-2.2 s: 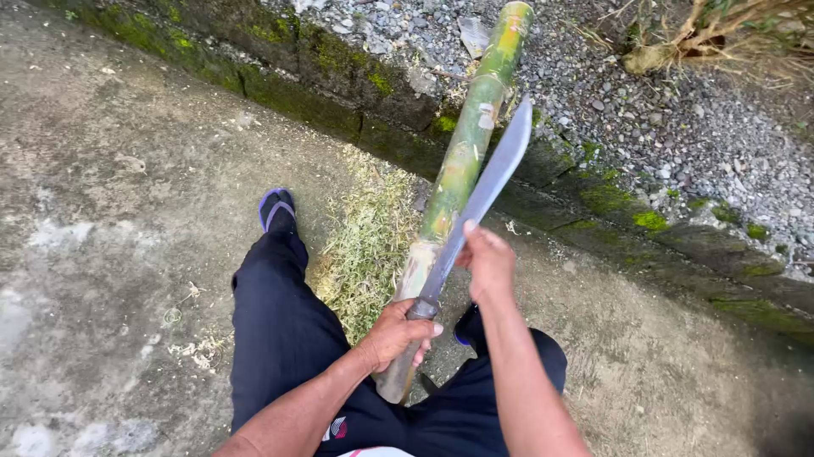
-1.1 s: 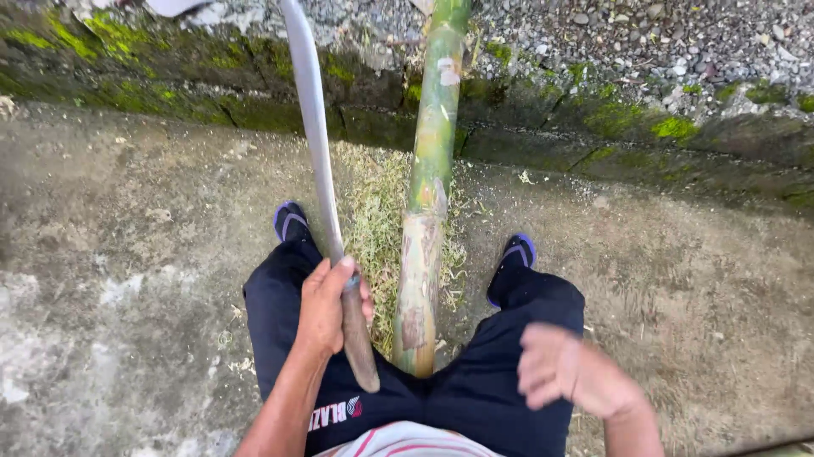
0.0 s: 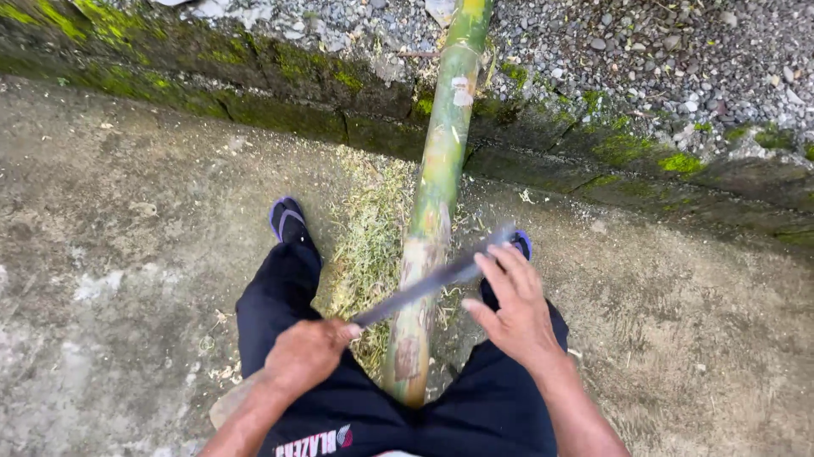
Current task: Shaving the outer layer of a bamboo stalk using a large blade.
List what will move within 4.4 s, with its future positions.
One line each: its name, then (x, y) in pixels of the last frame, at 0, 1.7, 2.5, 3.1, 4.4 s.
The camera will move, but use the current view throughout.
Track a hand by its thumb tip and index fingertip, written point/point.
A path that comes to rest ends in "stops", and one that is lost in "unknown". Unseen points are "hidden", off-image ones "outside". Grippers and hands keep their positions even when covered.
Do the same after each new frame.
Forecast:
machete with wooden handle: (371, 316) (431, 61) (395, 196) (390, 235) (407, 97)
left hand: (352, 320)/(338, 332) (424, 56)/(403, 59) (391, 196)/(364, 206) (384, 235)/(362, 238) (408, 98)/(385, 100)
right hand: (465, 302)/(481, 257) (496, 75)/(518, 55) (455, 204)/(483, 194) (452, 243)/(477, 229) unknown

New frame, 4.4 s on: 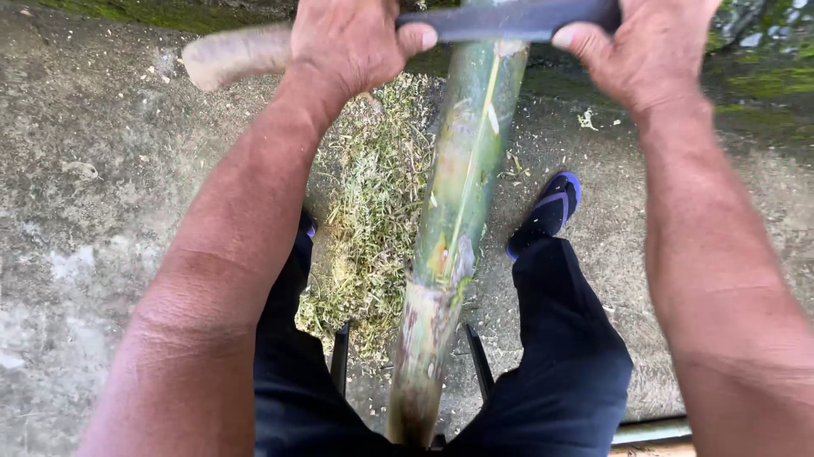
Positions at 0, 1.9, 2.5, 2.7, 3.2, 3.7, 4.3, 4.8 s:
machete with wooden handle: (439, 25) (450, 1) (389, 246) (384, 261) outside (443, 34) (406, 213) outside

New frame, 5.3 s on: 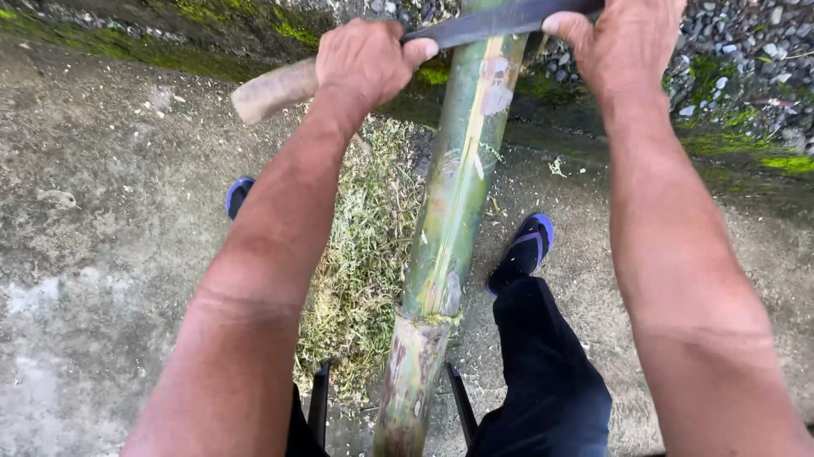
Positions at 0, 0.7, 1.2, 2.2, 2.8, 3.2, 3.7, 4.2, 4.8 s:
machete with wooden handle: (445, 34) (392, 291) (426, 148) (409, 217) (410, 233) (398, 265) (402, 295) (406, 262) (406, 245)
left hand: (435, 50)/(392, 61) (386, 292)/(352, 291) (421, 157)/(378, 161) (396, 224)/(363, 225) (407, 246)/(373, 241) (395, 277)/(356, 276) (397, 291)/(361, 285) (402, 288)/(365, 282) (385, 271)/(354, 271)

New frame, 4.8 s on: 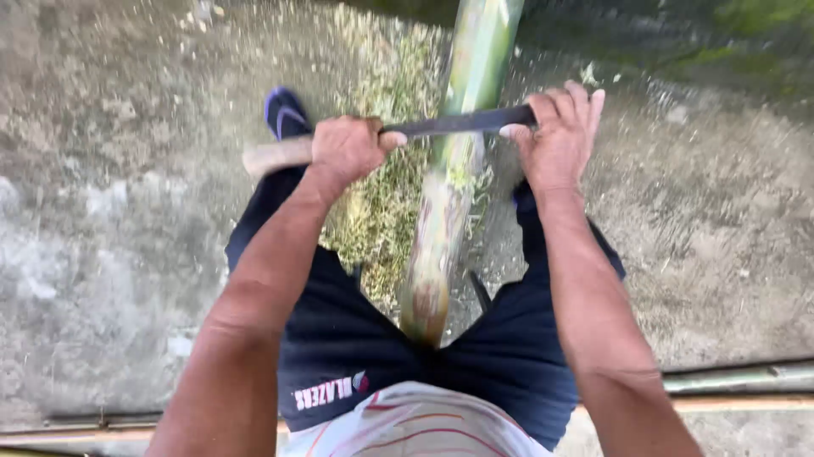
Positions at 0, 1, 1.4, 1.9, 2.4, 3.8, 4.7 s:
machete with wooden handle: (415, 128) (424, 179) (422, 199) (431, 126) outside (422, 71) outside
left hand: (396, 158)/(368, 164) (413, 178)/(387, 182) (421, 209)/(394, 216) (430, 127)/(397, 137) outside (431, 65)/(394, 84) outside
right hand: (503, 159)/(521, 131) (610, 261)/(666, 240) (586, 260)/(630, 239) (529, 98)/(546, 57) outside (519, 66)/(543, 37) outside

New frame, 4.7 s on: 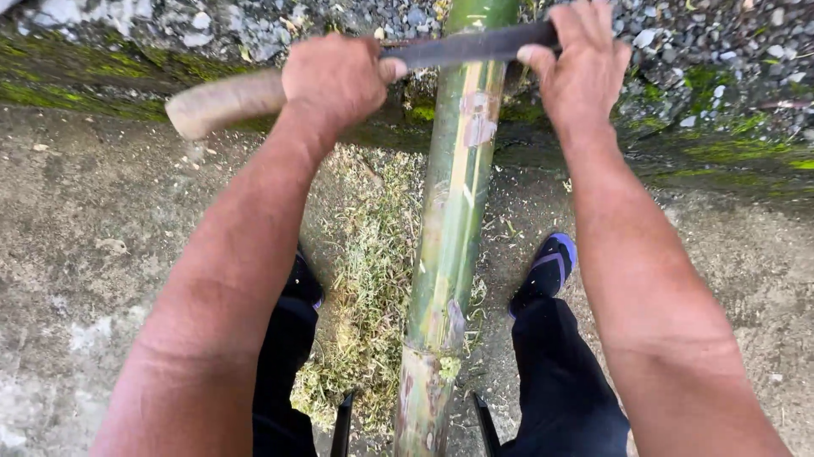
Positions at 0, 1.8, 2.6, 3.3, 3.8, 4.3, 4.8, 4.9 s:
machete with wooden handle: (401, 58) (388, 40) (389, 142) (378, 231) (389, 166) (388, 149) (386, 158) (387, 156)
left hand: (403, 71)/(369, 77) (391, 40)/(371, 47) (387, 150)/(347, 164) (377, 223)/(337, 235) (376, 179)/(345, 187) (384, 154)/(352, 163) (370, 165)/(344, 171) (376, 154)/(345, 161)
right hand: (519, 62)/(545, 24) (539, 39)/(563, 34) (505, 137)/(527, 103) (487, 215)/(512, 188) (491, 152)/(514, 116) (502, 132)/(523, 94) (494, 132)/(510, 92) (496, 128)/(512, 89)

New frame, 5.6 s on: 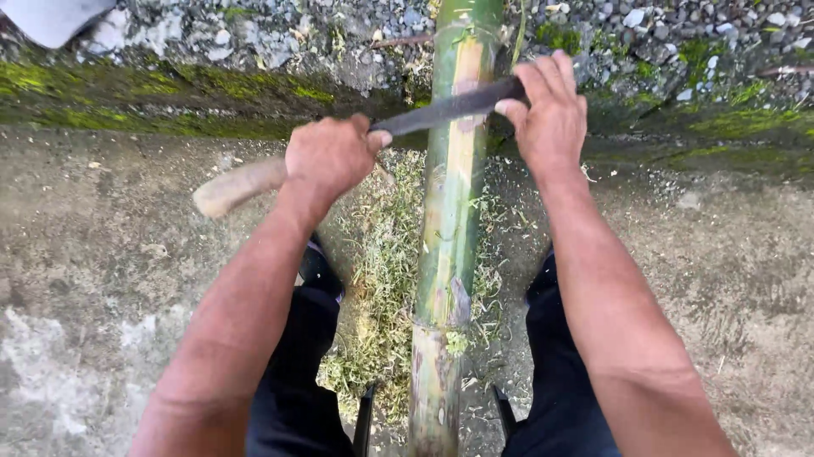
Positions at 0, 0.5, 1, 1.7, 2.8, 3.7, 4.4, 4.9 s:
machete with wooden handle: (388, 126) (391, 160) (391, 154) (407, 200) (396, 347) (392, 243) (389, 170) (379, 238)
left hand: (391, 131)/(361, 139) (389, 170)/(359, 178) (391, 172)/(362, 176) (402, 215)/(372, 224) (394, 361)/(374, 354) (388, 254)/(365, 255) (383, 176)/(354, 186) (375, 247)/(345, 257)
right hand: (497, 108)/(517, 69) (493, 133)/(510, 98) (490, 134)/(501, 106) (496, 169)/(507, 146) (486, 339)/(500, 311) (484, 228)/(501, 194) (491, 160)/(510, 126) (477, 222)/(499, 194)

